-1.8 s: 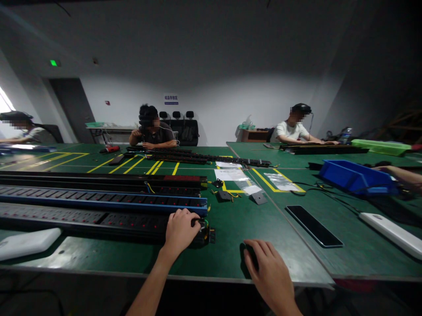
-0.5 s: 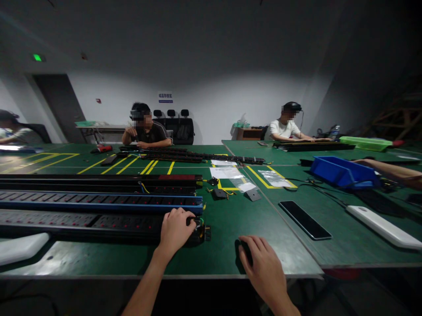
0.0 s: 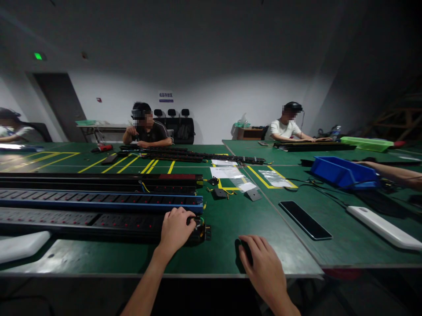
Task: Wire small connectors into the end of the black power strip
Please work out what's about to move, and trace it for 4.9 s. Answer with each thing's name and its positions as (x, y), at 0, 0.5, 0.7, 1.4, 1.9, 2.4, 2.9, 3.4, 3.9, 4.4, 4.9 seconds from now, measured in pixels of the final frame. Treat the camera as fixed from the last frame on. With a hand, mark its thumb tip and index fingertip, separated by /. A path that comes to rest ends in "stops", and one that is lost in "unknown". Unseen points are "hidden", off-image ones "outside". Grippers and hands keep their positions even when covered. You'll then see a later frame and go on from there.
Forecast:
right hand: (241, 247)/(239, 240) (242, 247)/(239, 240) (242, 247)/(239, 240) (242, 247)/(239, 240) (242, 247)/(239, 240) (242, 247)/(239, 240) (243, 246)/(239, 240) (255, 240)/(248, 236) (318, 220)/(307, 206) (315, 223)/(303, 205) (318, 214)/(310, 205)

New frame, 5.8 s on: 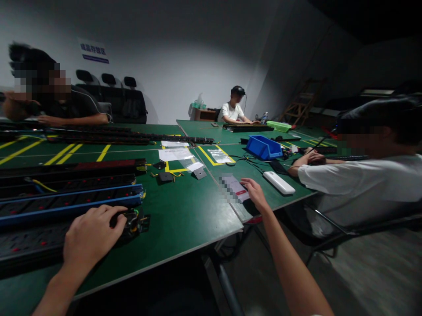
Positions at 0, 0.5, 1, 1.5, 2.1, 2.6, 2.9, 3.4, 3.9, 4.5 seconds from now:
left hand: (122, 215)/(124, 210) (122, 215)/(123, 210) (122, 215)/(124, 211) (122, 215)/(126, 211) (122, 215)/(124, 211) (122, 215)/(124, 211) (121, 216)/(124, 212) (116, 220)/(120, 213) (120, 240)/(112, 262) (117, 247)/(111, 266)
right hand: (247, 184)/(241, 180) (246, 185)/(240, 181) (238, 186)/(239, 180) (230, 189)/(237, 177) (231, 189)/(237, 178) (230, 189)/(237, 178) (210, 183)/(213, 172) (193, 170)/(195, 163) (192, 177)/(197, 169) (192, 177)/(196, 170)

